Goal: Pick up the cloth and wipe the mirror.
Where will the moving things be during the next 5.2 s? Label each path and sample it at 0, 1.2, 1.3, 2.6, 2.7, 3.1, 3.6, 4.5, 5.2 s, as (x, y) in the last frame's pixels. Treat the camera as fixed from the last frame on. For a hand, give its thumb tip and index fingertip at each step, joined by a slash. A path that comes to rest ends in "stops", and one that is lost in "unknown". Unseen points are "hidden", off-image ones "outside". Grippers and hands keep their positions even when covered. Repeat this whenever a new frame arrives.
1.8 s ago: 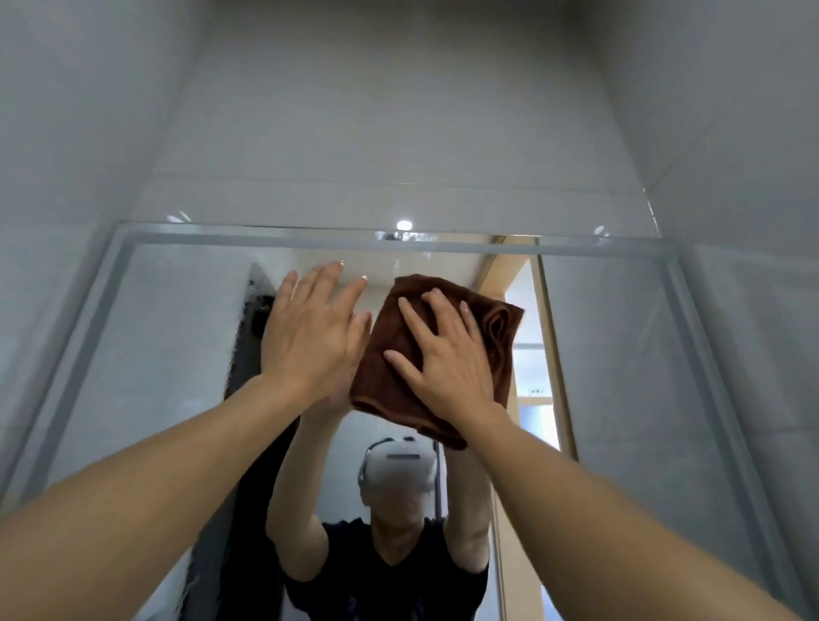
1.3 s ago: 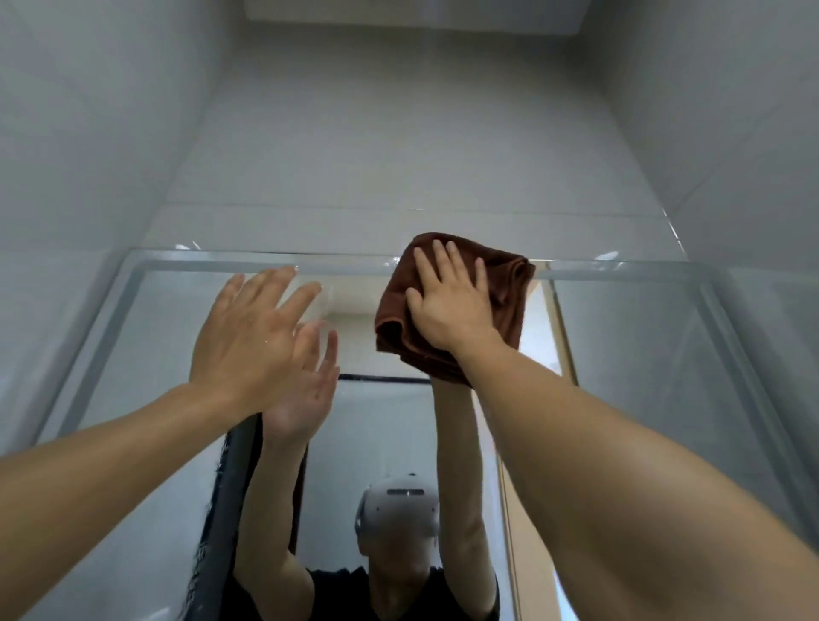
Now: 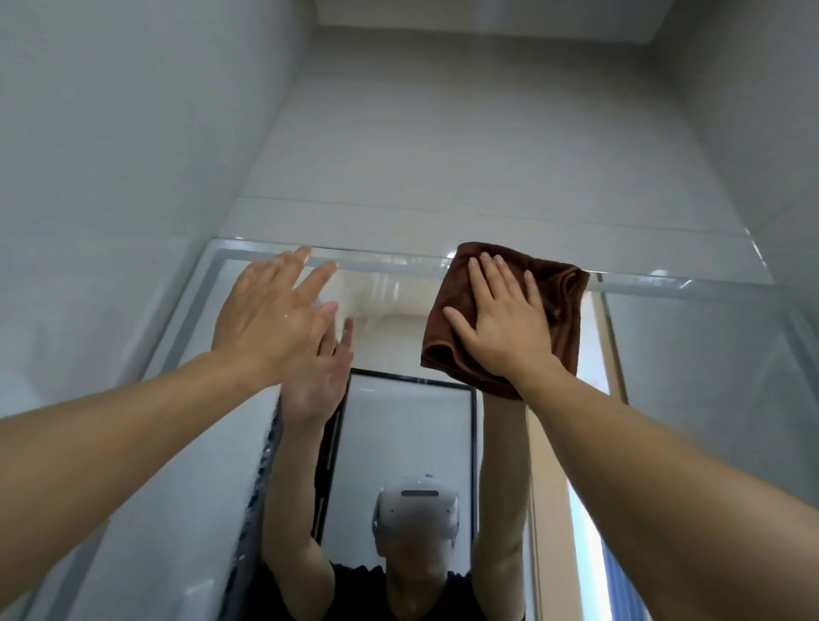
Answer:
brown cloth: (504, 318) (371, 318) (357, 307) (294, 308) (284, 293) (251, 277) (200, 405) (252, 523) outside
left hand: (330, 298)/(327, 259) (214, 316)/(225, 280) (196, 325)/(211, 290) (121, 258)/(160, 239) (129, 264)/(163, 238) (134, 271)/(140, 232) (48, 370)/(81, 314) outside/(72, 430) outside/(30, 548)
right hand: (451, 304)/(478, 257) (306, 315)/(336, 262) (291, 298)/(325, 249) (227, 304)/(260, 254) (215, 289)/(248, 240) (170, 277)/(202, 232) (98, 416)/(152, 350) (160, 565)/(193, 461) outside/(107, 545)

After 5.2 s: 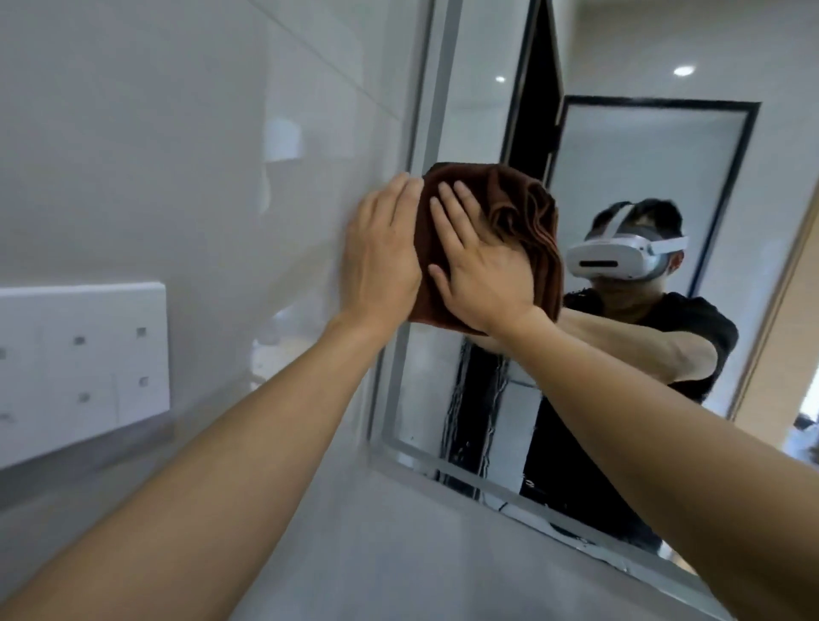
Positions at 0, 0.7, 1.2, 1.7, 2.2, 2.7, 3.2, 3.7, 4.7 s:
brown cloth: (484, 247) (477, 249) (430, 374) (519, 282) (491, 383) (440, 446) (621, 507) (628, 344) (536, 363)
left hand: (397, 225)/(409, 185) (527, 213)/(475, 189) (472, 382)/(443, 341) (608, 298)/(576, 236) (537, 392)/(525, 344) (471, 438)/(444, 403) (676, 558)/(697, 514) (695, 398)/(703, 323) (588, 400)/(584, 338)
right hand: (434, 259)/(444, 196) (637, 126)/(613, 74) (525, 322)/(505, 274) (605, 234)/(580, 172) (608, 298)/(579, 249) (604, 393)/(560, 334) (703, 384)/(661, 321) (806, 285)/(788, 209) (750, 336)/(728, 267)

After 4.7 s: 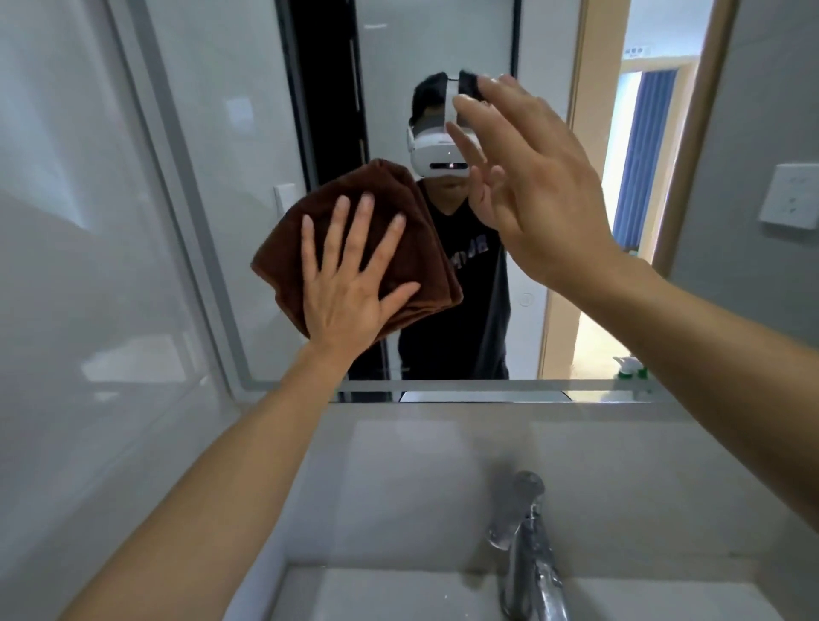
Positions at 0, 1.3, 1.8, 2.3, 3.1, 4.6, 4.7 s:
brown cloth: (358, 253) (541, 367) (677, 148) (692, 316) (743, 361) outside outside
left hand: (414, 273)/(393, 214) (561, 404)/(615, 363) (744, 188)/(782, 90) (709, 359)/(785, 306) (763, 405)/outside outside outside
right hand: (503, 163)/(473, 98) (732, 223)/(731, 150) outside outside outside outside outside

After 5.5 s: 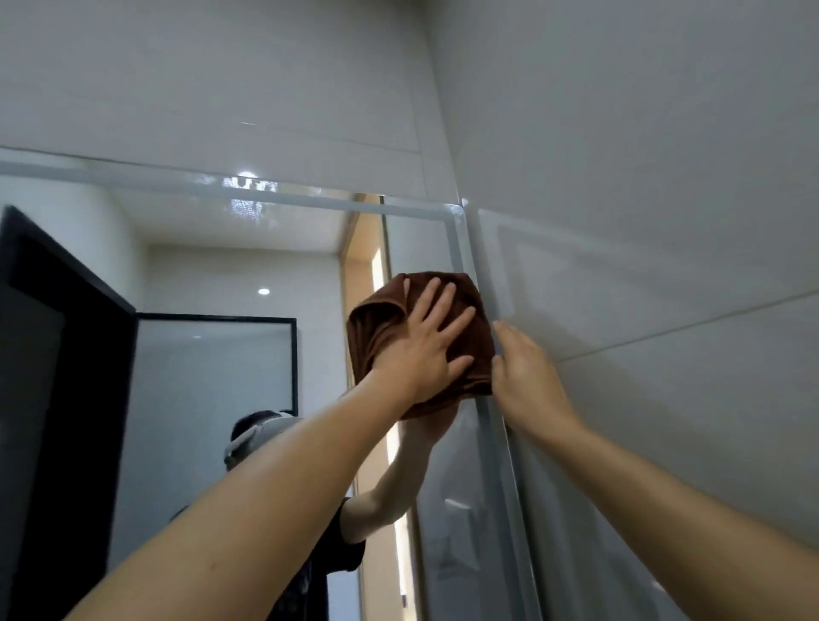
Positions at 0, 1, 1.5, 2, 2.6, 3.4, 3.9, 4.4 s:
brown cloth: (420, 342) (196, 223) (44, 240) (371, 249) (409, 261) outside outside outside
left hand: (471, 354)/(470, 305) (235, 191)/(215, 152) (105, 205)/(66, 161) (415, 233)/(415, 197) (451, 252)/(453, 218) outside (44, 215)/(24, 161) outside
right hand: (501, 355)/(490, 326) (395, 272)/(397, 235) (366, 253)/(365, 217) (438, 242)/(425, 225) (479, 253)/(473, 235) (81, 254)/(111, 210) (105, 238)/(131, 196) outside

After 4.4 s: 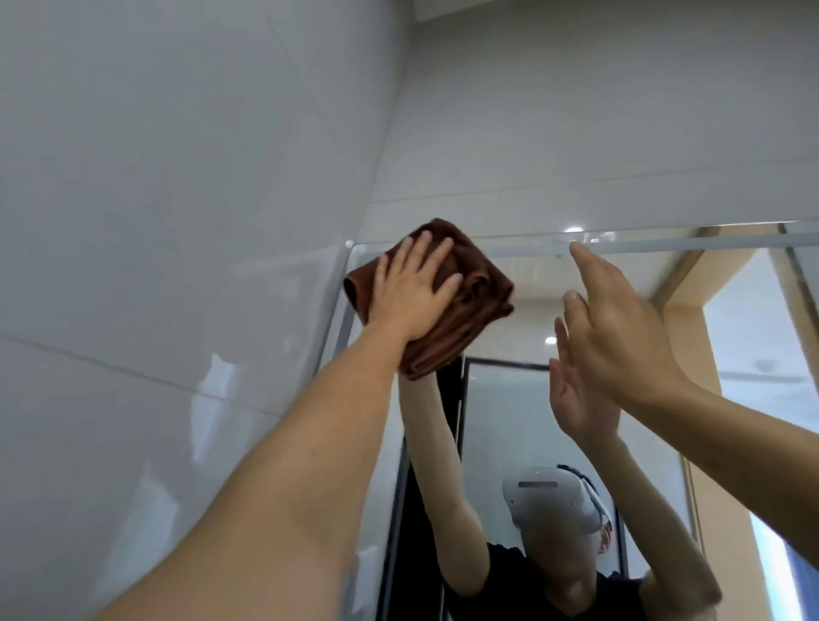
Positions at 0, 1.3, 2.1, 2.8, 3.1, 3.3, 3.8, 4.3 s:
brown cloth: (429, 296) outside (408, 445) (346, 462) (563, 476) (765, 501) (787, 523) (565, 527)
left hand: (453, 277)/(445, 241) outside (443, 430)/(430, 377) (374, 456)/(354, 395) (624, 460)/(576, 388) outside/(798, 414) (647, 425)/(688, 412) (500, 421)/(518, 394)
right hand: (574, 289)/(576, 240) outside (560, 351)/(558, 307) (532, 396)/(525, 348) (713, 428)/(683, 365) (780, 480)/(815, 422) (720, 481)/(762, 428) (496, 535)/(507, 453)

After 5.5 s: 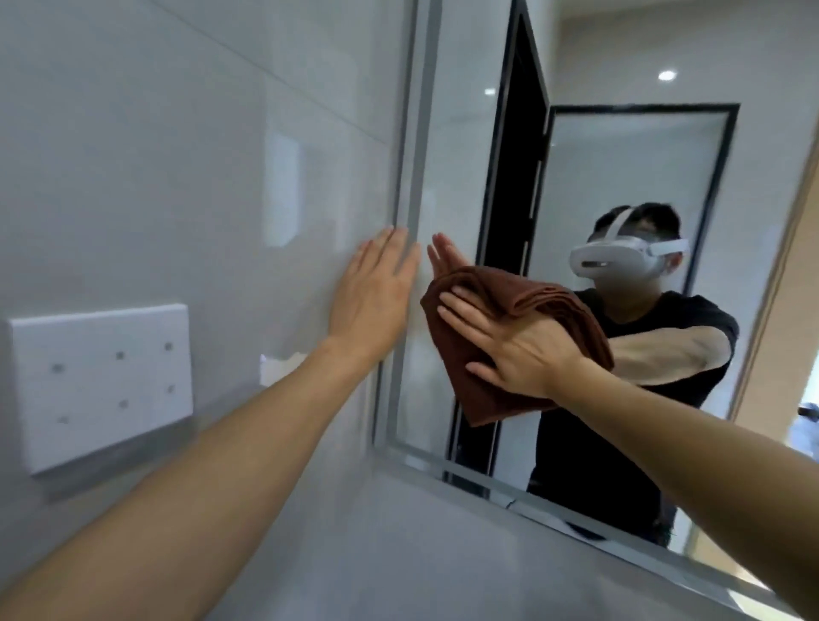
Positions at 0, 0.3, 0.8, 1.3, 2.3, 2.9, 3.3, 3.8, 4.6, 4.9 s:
brown cloth: (512, 343) (509, 241) (436, 382) (505, 404) (613, 444) (635, 457) outside (814, 391) outside outside
left hand: (387, 287)/(408, 244) (406, 182)/(425, 149) (407, 315)/(410, 278) (432, 329)/(439, 291) (502, 355)/(497, 310) (635, 381)/(632, 329) (756, 435)/(772, 373) outside outside outside
right hand: (470, 360)/(449, 300) (455, 259)/(455, 195) (387, 385)/(401, 349) (464, 420)/(445, 366) (561, 454)/(548, 397) (582, 451)/(598, 401) (743, 542)/(759, 479) (730, 374)/(782, 308) outside outside

